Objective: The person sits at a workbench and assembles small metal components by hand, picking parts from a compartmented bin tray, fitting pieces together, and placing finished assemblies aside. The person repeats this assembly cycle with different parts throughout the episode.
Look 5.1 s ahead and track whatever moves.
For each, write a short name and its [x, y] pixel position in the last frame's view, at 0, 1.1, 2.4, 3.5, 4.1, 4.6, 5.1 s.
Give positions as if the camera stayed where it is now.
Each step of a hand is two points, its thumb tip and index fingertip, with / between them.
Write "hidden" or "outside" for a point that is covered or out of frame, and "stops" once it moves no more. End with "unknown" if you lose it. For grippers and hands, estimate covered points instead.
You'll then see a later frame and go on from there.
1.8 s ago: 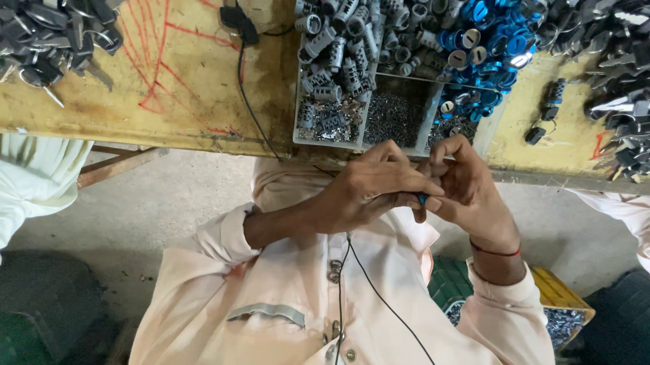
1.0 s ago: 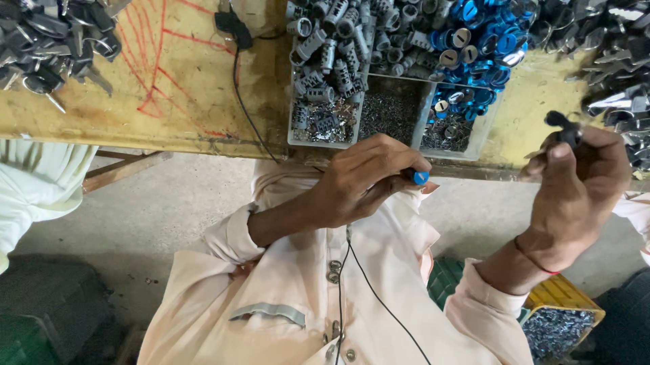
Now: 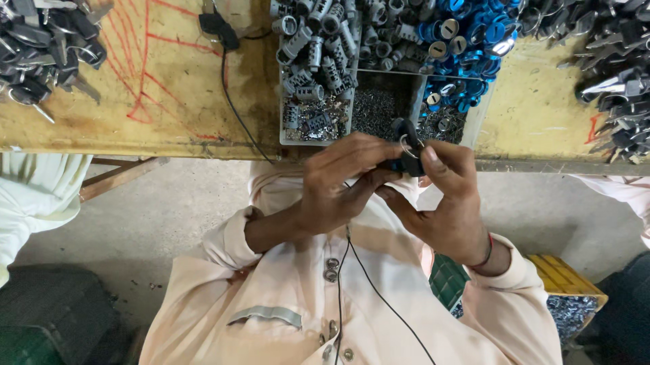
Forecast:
tiny metal shutter with spring: hidden hidden hidden [389, 144] [394, 166] stops
left hand: [392, 173]/[396, 148] [334, 139]/[335, 137] [355, 152]/[356, 140] [377, 148]/[385, 132] [385, 172]/[387, 161] stops
right hand: [397, 192]/[431, 157] [389, 138]/[397, 129] [394, 133]/[396, 125] [400, 147]/[399, 146] [397, 163]/[405, 151] [447, 149]/[459, 147] [442, 150]/[454, 147]

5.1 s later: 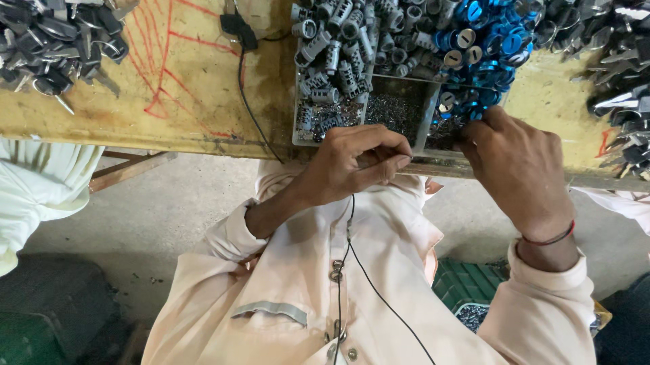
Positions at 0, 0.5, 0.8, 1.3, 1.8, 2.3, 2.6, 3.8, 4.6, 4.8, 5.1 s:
grey lock cylinder: hidden hidden hidden hidden hidden [386, 153] [396, 162] [400, 194] [400, 190] [391, 192] [394, 192]
tiny metal shutter with spring: [410, 157] [407, 162] [410, 158] [404, 169] [387, 228] [382, 170] [385, 182] [393, 191] hidden hidden hidden
left hand: [403, 163]/[405, 152] [400, 167]/[401, 156] [403, 162]/[403, 152] [393, 170]/[400, 163] [380, 227]/[386, 224] [375, 177]/[378, 166] [376, 178]/[381, 174] [385, 195]/[383, 191] [396, 202]/[398, 184] [387, 200]/[390, 188] [391, 199]/[396, 186]
right hand: [460, 143]/[472, 142] [474, 136]/[479, 135] [442, 151]/[450, 150] [410, 173]/[420, 168] [375, 158]/[373, 138] [392, 159]/[399, 147] [401, 167]/[408, 140] [408, 189]/[404, 181] [400, 192]/[413, 173] [431, 149]/[437, 141] [425, 144]/[435, 140]

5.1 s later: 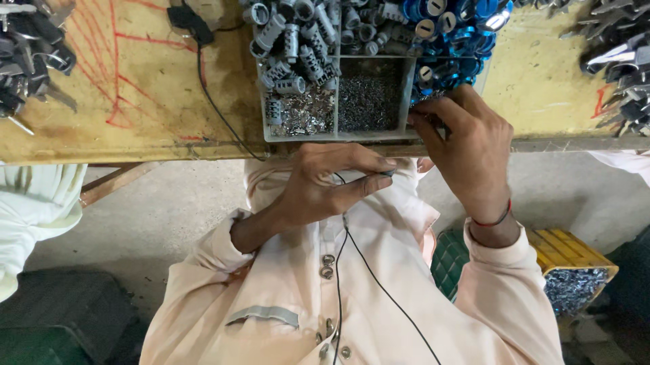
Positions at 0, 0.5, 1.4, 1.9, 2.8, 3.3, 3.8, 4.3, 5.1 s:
grey lock cylinder: [386, 174] [394, 169] [397, 183] [398, 191] [384, 155] [387, 143] [397, 157] [484, 131] [514, 68]
blue lock cap: hidden [430, 136] [412, 173] [402, 195] [394, 157] [395, 144] [445, 135] [491, 126] [517, 80]
black keys on ring: hidden hidden hidden hidden [540, 55] [588, 96] [436, 158] [511, 147] [518, 99]
left hand: [384, 183]/[387, 168] [388, 177]/[393, 165] [377, 178]/[383, 170] [393, 202]/[413, 180] [387, 167]/[397, 147] [384, 151]/[400, 127] [379, 159]/[394, 135] [404, 172]/[413, 126] [324, 134]/[318, 125]
right hand: [417, 118]/[426, 113] [438, 139]/[436, 127] [412, 164]/[408, 151] [404, 197]/[418, 154] [539, 58]/[560, 45] [593, 105]/[579, 101] [442, 149]/[436, 108] [491, 136]/[553, 82] [374, 125]/[380, 114]

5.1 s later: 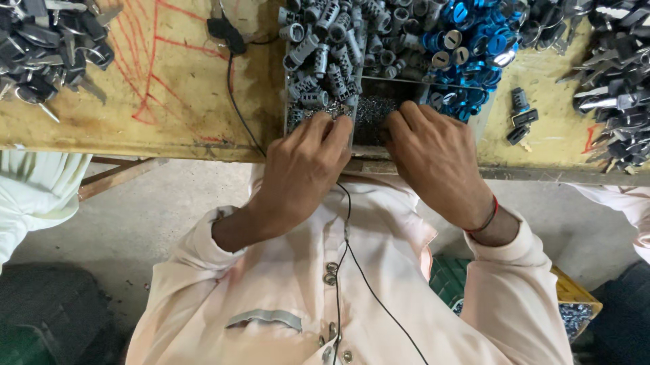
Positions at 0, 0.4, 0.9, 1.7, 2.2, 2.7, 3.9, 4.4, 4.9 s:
tiny metal shutter with spring: hidden [374, 144] [396, 142] [396, 144] [392, 147] [391, 149] [390, 175] [398, 170] [400, 164]
left hand: [342, 146]/[339, 136] [361, 148]/[366, 136] [378, 152]/[389, 133] [387, 150]/[391, 133] [382, 151]/[386, 136] [379, 152]/[383, 138] [380, 179]/[383, 167] [390, 171]/[392, 161] [394, 169]/[394, 160]
right hand: [389, 142]/[395, 132] [399, 138]/[400, 132] [409, 144]/[410, 144] [407, 145]/[408, 144] [404, 146]/[404, 144] [398, 151]/[398, 146] [397, 168]/[411, 150] [448, 142]/[457, 137] [468, 125]/[474, 128]

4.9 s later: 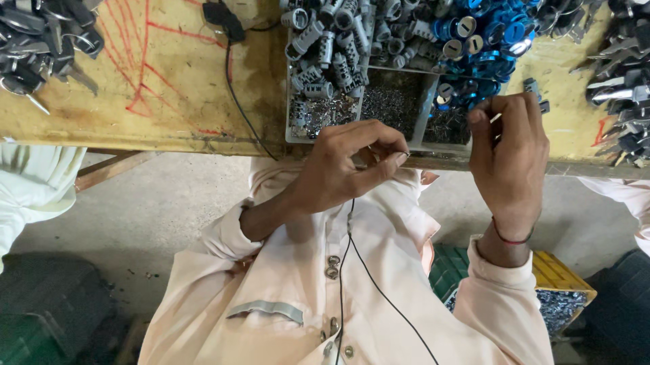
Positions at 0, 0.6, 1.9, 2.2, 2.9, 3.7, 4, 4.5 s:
grey lock cylinder: hidden hidden hidden hidden [341, 101] [386, 152] [393, 167] [389, 165]
tiny metal shutter with spring: [407, 153] [408, 148] [387, 167] [379, 193] [390, 193] [385, 162] [386, 167] hidden
left hand: [401, 159]/[401, 149] [397, 148]/[404, 142] [382, 171]/[389, 166] [371, 190]/[376, 188] [379, 193]/[383, 187] [379, 167]/[374, 165] [383, 174]/[372, 172] [391, 175]/[384, 164]
right hand: [480, 113]/[487, 116] [416, 151]/[423, 150] [399, 162]/[398, 163] [386, 117]/[394, 108] [352, 113]/[364, 98] [408, 161]/[395, 149] [409, 165]/[399, 155] [404, 171]/[397, 152]

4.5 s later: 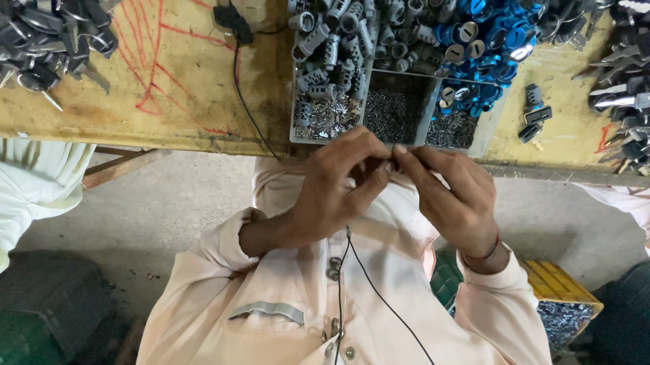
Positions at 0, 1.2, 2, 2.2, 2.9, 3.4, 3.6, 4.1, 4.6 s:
grey lock cylinder: [533, 95] [533, 95] [533, 95] [533, 95] [402, 148] [408, 161] [413, 166] [408, 161] [413, 168]
blue lock cap: [535, 105] [535, 105] [535, 105] [535, 105] [413, 152] [412, 163] [416, 169] [410, 165] [416, 169]
black keys on ring: [534, 123] [534, 123] [534, 123] [534, 123] [431, 171] [416, 183] [421, 189] [423, 187] [429, 183]
grey lock cylinder: [393, 163] [405, 173] [409, 192] [397, 184] [405, 183] [396, 195] [397, 192] [403, 196] [410, 191]
blue lock cap: hidden [471, 147] [418, 177] [404, 185] [408, 183] [401, 195] [402, 192] [407, 196] [415, 191]
left hand: [395, 173]/[388, 162] [383, 191]/[402, 180] [411, 199]/[418, 174] [403, 192]/[405, 172] [398, 187]/[406, 166] [393, 190]/[398, 174] [399, 198]/[404, 175] [403, 200]/[407, 179] [412, 202]/[415, 181]
right hand: [408, 170]/[401, 150] [474, 142]/[474, 140] [415, 187]/[422, 161] [518, 150]/[525, 133] [423, 185]/[463, 180] [426, 194]/[438, 183] [429, 199]/[440, 187] [437, 196]/[455, 197] [436, 191]/[456, 195]

